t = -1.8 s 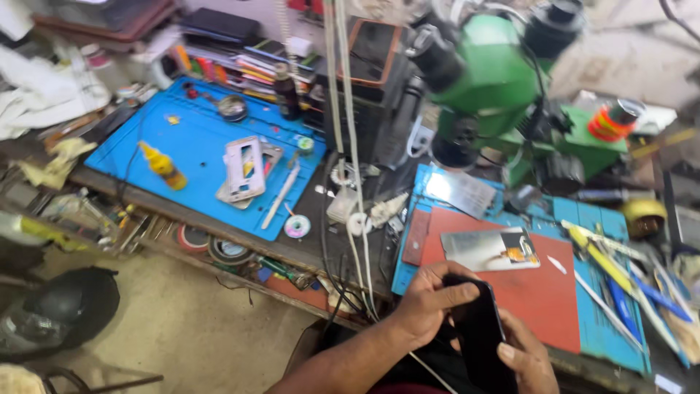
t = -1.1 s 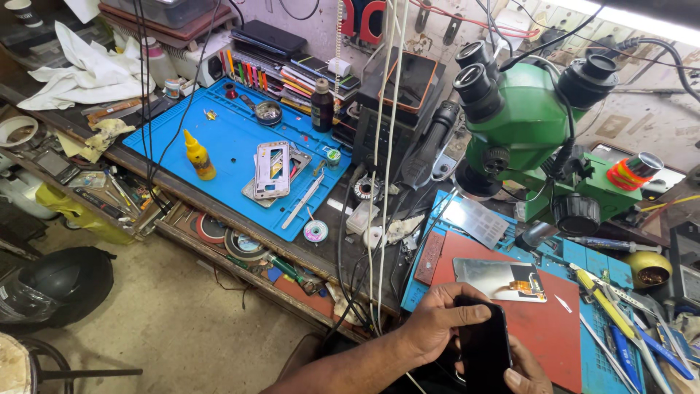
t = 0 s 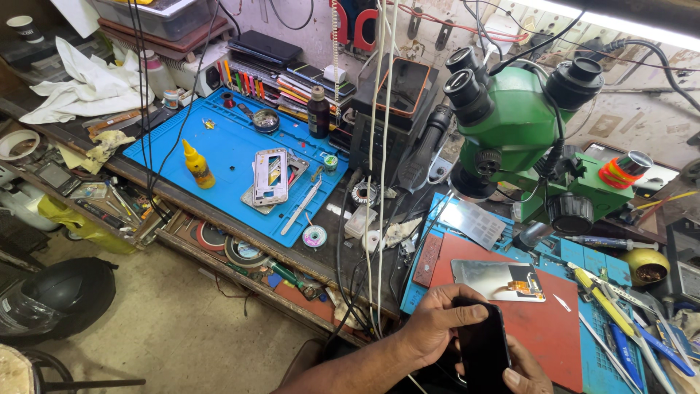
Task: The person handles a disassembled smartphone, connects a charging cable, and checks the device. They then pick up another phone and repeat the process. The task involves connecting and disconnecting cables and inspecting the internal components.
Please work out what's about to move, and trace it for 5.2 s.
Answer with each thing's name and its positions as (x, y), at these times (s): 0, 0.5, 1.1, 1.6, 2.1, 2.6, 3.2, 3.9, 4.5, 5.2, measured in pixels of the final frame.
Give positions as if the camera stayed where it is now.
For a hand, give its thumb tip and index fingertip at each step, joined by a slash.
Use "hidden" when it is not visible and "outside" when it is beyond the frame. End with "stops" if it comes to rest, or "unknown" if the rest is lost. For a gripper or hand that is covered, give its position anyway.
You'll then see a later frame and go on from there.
disassembled black smartphone: (482, 346) (483, 346) (482, 345) (482, 346) (482, 346) (482, 346) (482, 352) (494, 370) (510, 342) (485, 353)
white charging cable: (413, 382) (413, 382) (413, 382) (413, 382) (413, 382) (413, 382) (413, 382) (413, 382) (413, 382) outside
left hand: (480, 311)/(482, 304) (479, 311)/(481, 305) (480, 311)/(482, 304) (480, 310)/(481, 303) (479, 310)/(481, 304) (479, 309)/(481, 303) (480, 313)/(481, 307) (487, 322)/(492, 320) (502, 380)/(509, 338) (482, 336)/(494, 336)
right hand: (507, 370)/(490, 333) (508, 370)/(494, 333) (507, 369)/(490, 333) (507, 370)/(489, 334) (506, 370)/(489, 333) (504, 368)/(485, 333) (507, 372)/(486, 334) (517, 393)/(491, 348) (491, 373)/(525, 337) outside/(510, 377)

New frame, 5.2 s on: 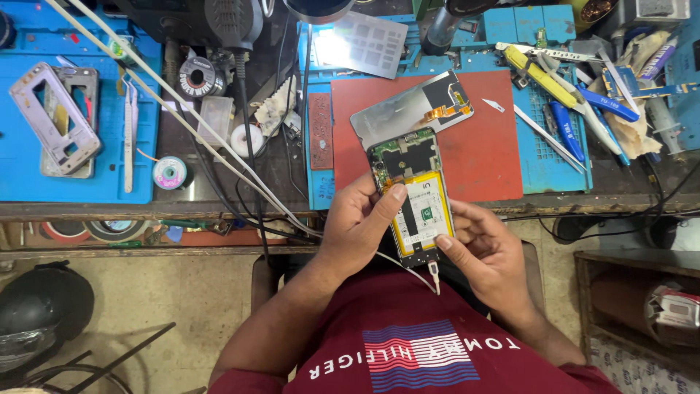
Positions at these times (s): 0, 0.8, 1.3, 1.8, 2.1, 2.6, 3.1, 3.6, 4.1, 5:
disassembled black smartphone: (412, 199) (445, 167) (434, 165) (430, 164) (430, 164) (429, 162) (428, 161) stops
white charging cable: (392, 260) (359, 254) (357, 258) (357, 258) (356, 259) (354, 256) (352, 257) stops
left hand: (398, 191)/(414, 179) (439, 157)/(433, 156) (428, 150)/(433, 150) (425, 144)/(426, 151) (424, 143)/(425, 152) (424, 143)/(426, 150) (423, 139)/(419, 155) stops
right hand: (444, 241)/(446, 204) (457, 140)/(455, 135) (439, 141)/(436, 121) (436, 136)/(432, 119) (435, 137)/(432, 118) (434, 137)/(430, 117) (434, 134)/(427, 114) stops

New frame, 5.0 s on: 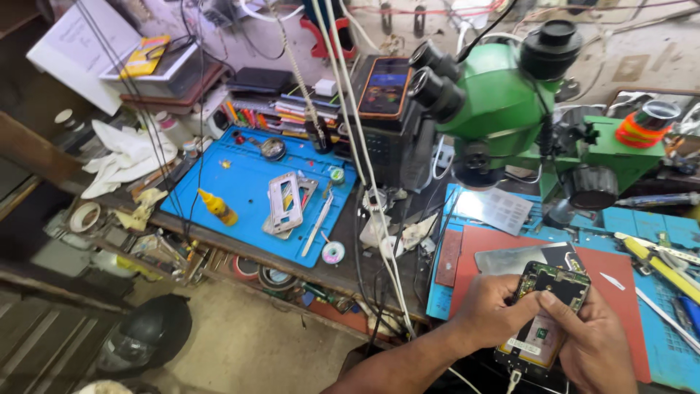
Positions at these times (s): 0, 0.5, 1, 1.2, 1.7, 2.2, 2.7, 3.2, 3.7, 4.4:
disassembled black smartphone: (542, 317) (542, 319) (546, 323) (546, 318) (533, 333) (550, 354) (553, 352) (554, 350) (557, 351) (566, 352)
white charging cable: (459, 375) (458, 376) (462, 381) outside outside outside outside outside outside outside
left hand: (545, 295)/(535, 309) (542, 296)/(536, 308) (546, 300)/(547, 307) (533, 313)/(533, 328) (491, 303)/(510, 273) (541, 306)/(543, 297) (544, 300)/(541, 297) (548, 298)/(546, 298) (550, 298)/(549, 296) (532, 269)/(556, 285)
right hand: (550, 297)/(548, 280) (551, 297)/(548, 275) (553, 301)/(553, 278) (522, 354)/(576, 310) (516, 376)/(539, 332) (598, 372)/(536, 324) (599, 366)/(537, 321) (599, 362)/(542, 325) (601, 359)/(545, 323) (605, 357)/(551, 320)

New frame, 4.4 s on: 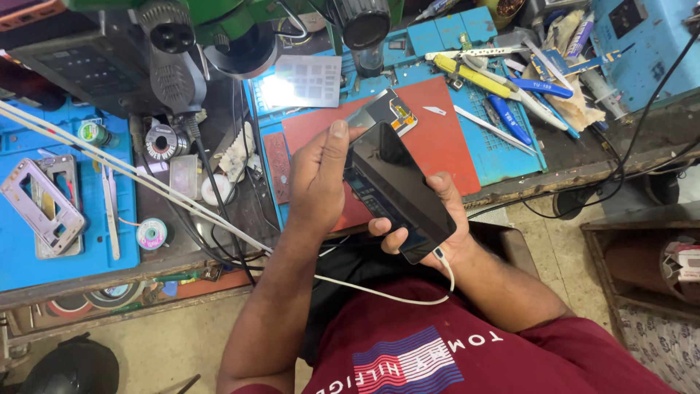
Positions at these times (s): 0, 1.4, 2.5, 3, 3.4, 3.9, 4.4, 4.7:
disassembled black smartphone: (400, 193) (390, 186) (407, 181) (406, 182) (405, 180) (405, 179) (405, 178) (392, 181)
white charging cable: (372, 291) (365, 258) (331, 279) (331, 278) (330, 279) (330, 279) (328, 277) (325, 295)
left hand: (338, 128)/(372, 131) (370, 188)/(377, 168) (383, 173)/(384, 164) (382, 172)/(383, 164) (383, 171)/(382, 164) (382, 172)/(381, 165) (383, 170)/(382, 165) (370, 181)/(371, 164)
right hand: (431, 178)/(381, 170) (379, 224)/(408, 162) (400, 164)/(395, 149) (399, 163)/(396, 149) (398, 162)/(396, 149) (397, 163)/(397, 151) (401, 164)/(397, 148) (382, 227)/(417, 159)

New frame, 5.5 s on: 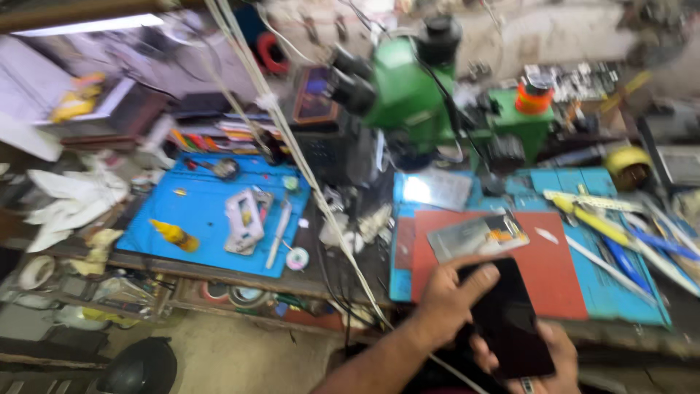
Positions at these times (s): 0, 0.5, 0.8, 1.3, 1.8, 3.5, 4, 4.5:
disassembled black smartphone: (507, 317) (491, 309) (466, 301) (393, 316) outside hidden hidden hidden
white charging cable: (454, 372) (462, 381) (452, 382) (430, 363) (454, 354) stops
left hand: (493, 274)/(499, 261) (479, 267)/(490, 255) (452, 265)/(458, 253) (389, 299)/(355, 282) (458, 360)/(479, 363) (478, 263)/(465, 218) (477, 268)/(466, 228) (472, 259)/(458, 219)
right hand: (542, 324)/(473, 315) (533, 314)/(476, 303) (512, 337)/(471, 324) (473, 367)/(468, 369) outside outside (551, 242)/(555, 225) (556, 243)/(563, 216)

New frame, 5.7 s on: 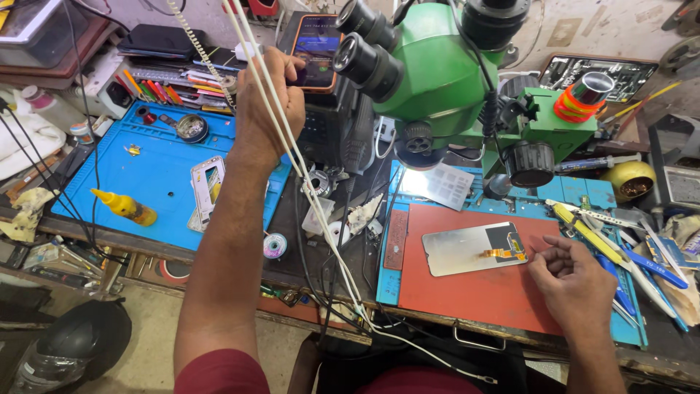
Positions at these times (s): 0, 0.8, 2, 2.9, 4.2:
left hand: (289, 88)/(288, 75) (332, 247)/(309, 234) (468, 280)/(466, 234) (466, 280)/(464, 236) (462, 279)/(462, 233)
right hand: (536, 257)/(551, 237) (631, 156)/(633, 160) (594, 87)/(621, 99) (608, 83)/(632, 98) (624, 81)/(646, 95)

